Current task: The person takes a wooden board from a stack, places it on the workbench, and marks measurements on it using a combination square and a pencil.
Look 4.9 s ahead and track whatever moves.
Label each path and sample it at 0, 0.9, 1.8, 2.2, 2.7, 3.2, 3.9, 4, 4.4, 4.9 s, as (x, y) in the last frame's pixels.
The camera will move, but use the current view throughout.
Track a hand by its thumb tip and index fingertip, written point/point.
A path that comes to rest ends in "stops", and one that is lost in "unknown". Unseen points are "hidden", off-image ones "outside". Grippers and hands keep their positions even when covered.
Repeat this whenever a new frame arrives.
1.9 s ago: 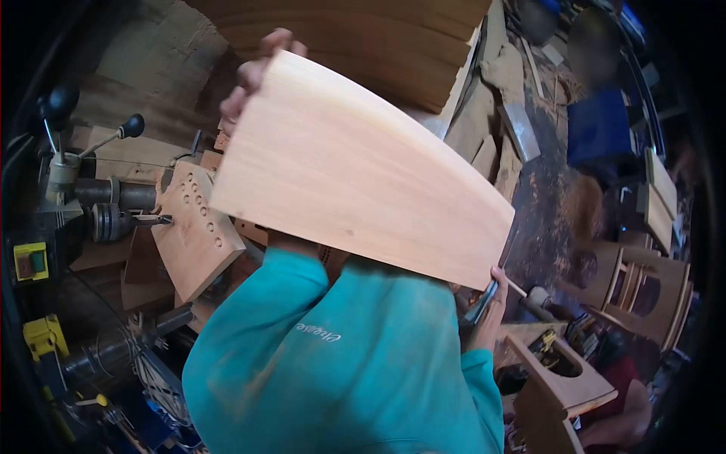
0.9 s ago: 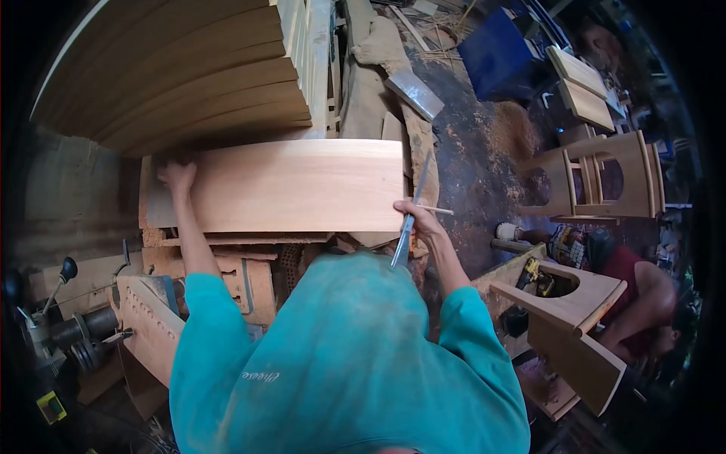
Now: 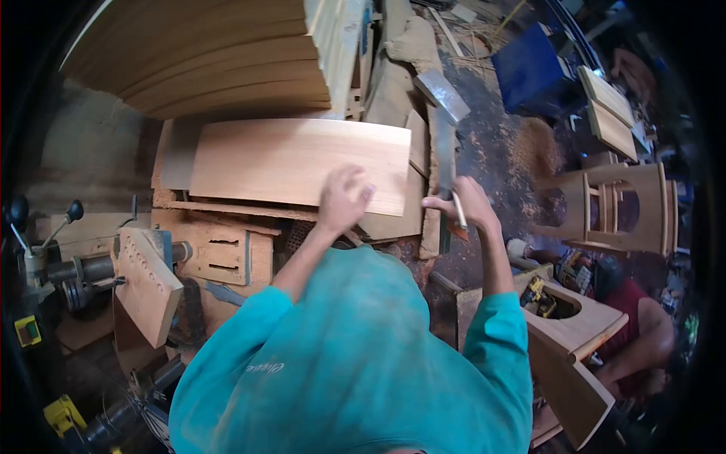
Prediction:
orange combination square with steel blade: (446, 187) (414, 201) stops
wooden pencil: (459, 211) (456, 206) (450, 203) (450, 203) (451, 201) (452, 199) (456, 197) (450, 200) stops
left hand: (371, 189)/(360, 167) (422, 211)/(420, 204) (371, 195)/(368, 191) (359, 197)/(357, 189) (355, 196)/(355, 191) (357, 196)/(357, 191) (357, 196)/(357, 191) (357, 196)/(357, 191) (359, 197)/(360, 190) (365, 196)/(363, 192)
right hand: (424, 200)/(449, 198) (436, 198)/(436, 193) (429, 197)/(431, 190) (429, 198)/(430, 191) (430, 199)/(431, 191) (429, 196)/(431, 189) (436, 184)/(435, 188) (430, 188)/(432, 190) (424, 195)/(431, 192) (425, 195)/(432, 195)

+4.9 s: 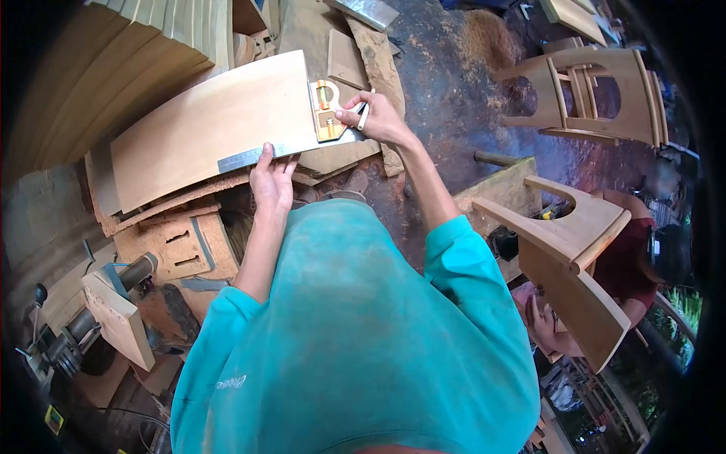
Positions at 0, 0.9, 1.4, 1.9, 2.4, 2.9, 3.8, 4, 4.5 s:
orange combination square with steel blade: (326, 129) (328, 136) (323, 126) (320, 127) (325, 121) (325, 117) (347, 123) (392, 112) (419, 158)
wooden pencil: (365, 112) (276, 123) (212, 134) (202, 136) (199, 131) (198, 121) (370, 92) (416, 98) (436, 156)
left hand: (268, 141)/(269, 136) (261, 145)/(263, 142) (263, 152)/(258, 146) (266, 150)/(259, 147) (268, 147)/(262, 146) (265, 145)/(263, 145) (258, 156)/(265, 148) (258, 168)/(270, 159) (300, 132)/(306, 120)
right hand: (337, 114)/(349, 111) (243, 130)/(241, 122) (206, 163)/(209, 159) (201, 164)/(207, 160) (201, 160)/(206, 156) (198, 146)/(202, 143) (347, 84)/(365, 99) (389, 87)/(387, 104) (410, 148)/(411, 159)

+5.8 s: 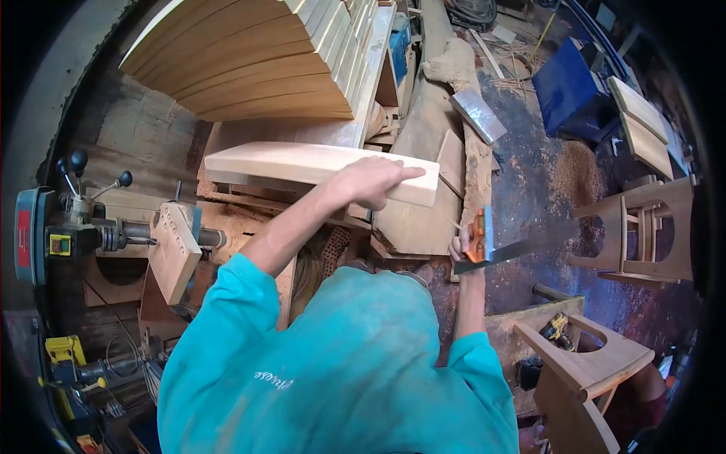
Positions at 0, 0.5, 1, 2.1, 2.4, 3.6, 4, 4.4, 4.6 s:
light wooden board: (318, 168) (336, 137) (344, 140) (288, 144) (290, 179) (318, 171) stops
orange combination square with steel blade: (482, 249) (451, 254) (447, 273) (499, 231) (502, 218) (468, 216) (422, 207) (333, 222) (305, 235)
wooden pencil: (457, 226) (468, 268) (461, 290) (514, 244) (518, 228) hidden (453, 223) (439, 231) (371, 160)
left hand: (380, 186)/(421, 165) (323, 133)/(321, 113) (307, 118)/(285, 108) (265, 253)/(279, 222) (274, 250)/(287, 230) (302, 184)/(321, 200) (367, 199)/(373, 191) (297, 204)/(306, 206) (266, 224)/(277, 225)
right hand: (484, 230)/(473, 231) (459, 242)/(446, 241) (457, 264)/(444, 267) (501, 223)/(496, 230) (502, 207)/(498, 215) (478, 205)/(472, 216) (431, 194)/(454, 211) (425, 188)/(443, 192) (367, 174)/(387, 167)

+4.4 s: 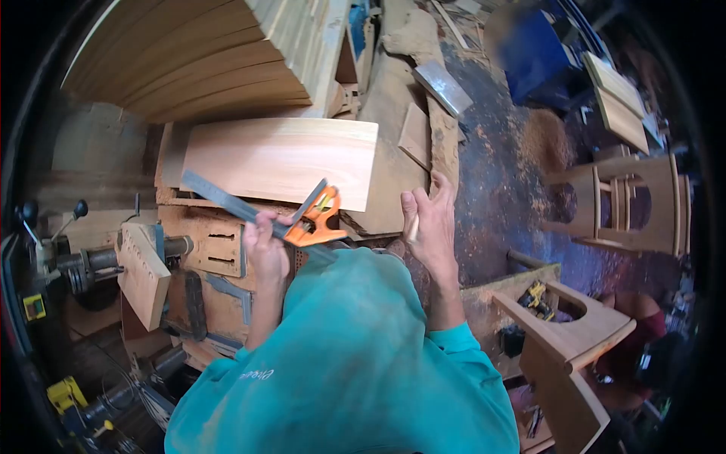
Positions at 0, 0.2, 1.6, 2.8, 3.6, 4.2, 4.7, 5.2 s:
orange combination square with steel blade: (302, 226) (273, 241) (286, 216) (335, 219) (345, 214) (377, 192) (407, 167) (437, 141)
wooden pencil: (415, 227) (336, 153) (287, 141) stops
left hand: (261, 213)/(271, 212) (231, 235)/(242, 234) (276, 173)/(287, 185) (300, 187)/(312, 191) (302, 155)/(304, 166) (348, 192)/(357, 197) (386, 181)/(389, 190) (392, 223)/(387, 234)
right hand: (399, 186)/(418, 186) (333, 170)/(354, 160) (290, 215)/(304, 198) (337, 218)/(341, 210) (352, 207)/(354, 201) (381, 190)/(390, 184) (421, 171)/(428, 163) (452, 147)/(453, 140)

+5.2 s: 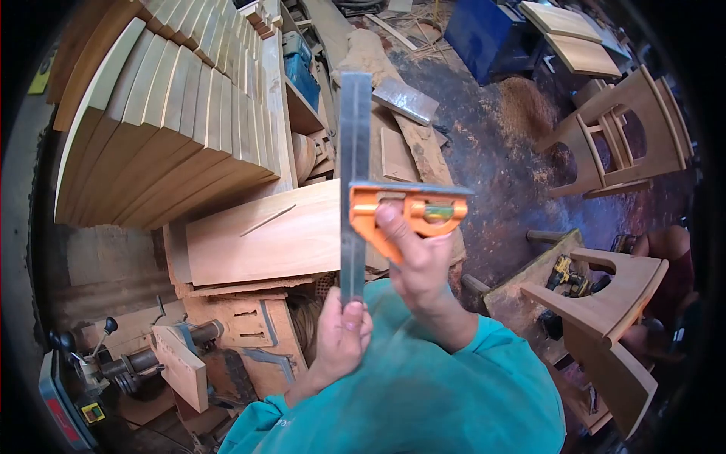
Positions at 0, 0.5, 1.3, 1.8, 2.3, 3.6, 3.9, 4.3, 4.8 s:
orange combination square with steel blade: (370, 207) (392, 184) (366, 219) (367, 231) (369, 237) (362, 250) (359, 256) (362, 257) (369, 252)
left hand: (353, 297)/(358, 303) (359, 300)/(369, 296) (345, 242)/(367, 236) (344, 254)/(368, 242) (345, 260)/(365, 243) (338, 278)/(364, 255) (333, 279)/(360, 259) (338, 276)/(364, 258) (346, 277)/(370, 262)
right hand: (379, 215)/(381, 203) (405, 188)/(410, 175) (382, 229)/(391, 210) (385, 248)/(400, 210) (386, 252)/(398, 214) (381, 275)/(394, 234) (373, 277)/(383, 235) (379, 276)/(389, 233) (393, 270)/(399, 230)

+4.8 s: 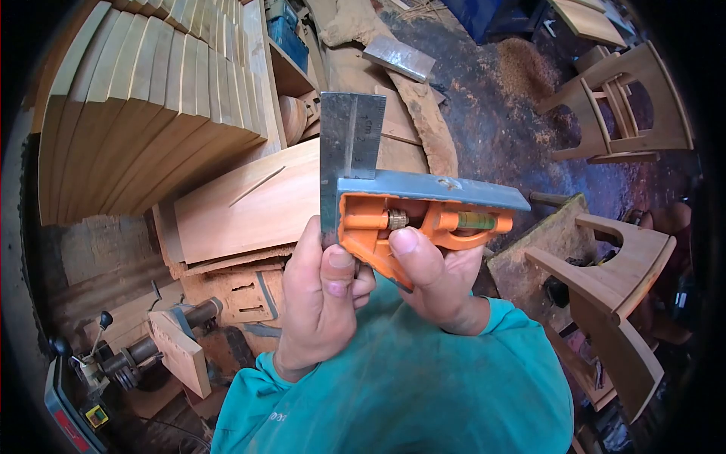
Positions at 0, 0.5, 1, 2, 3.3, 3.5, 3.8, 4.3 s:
orange combination square with steel blade: (365, 211) (362, 219) (355, 206) (318, 200) (312, 244) (263, 291) (312, 277) (338, 247)
wooden pencil: (259, 185) (259, 185) (259, 185) (259, 185) (259, 185) (259, 185) (251, 187) (316, 140)
left hand: (336, 245)/(368, 224) (332, 252)/(362, 225) (328, 235)/(355, 217) (300, 223)/(324, 208) (294, 270)/(310, 246) (252, 301)/(267, 290) (290, 276)/(304, 284) (327, 240)/(340, 247)
right hand: (398, 233)/(403, 182) (396, 240)/(403, 185) (385, 222)/(387, 183) (336, 202)/(329, 170) (328, 250)/(318, 224) (300, 199)/(297, 194) (265, 175)/(266, 171) (307, 176)/(307, 173)

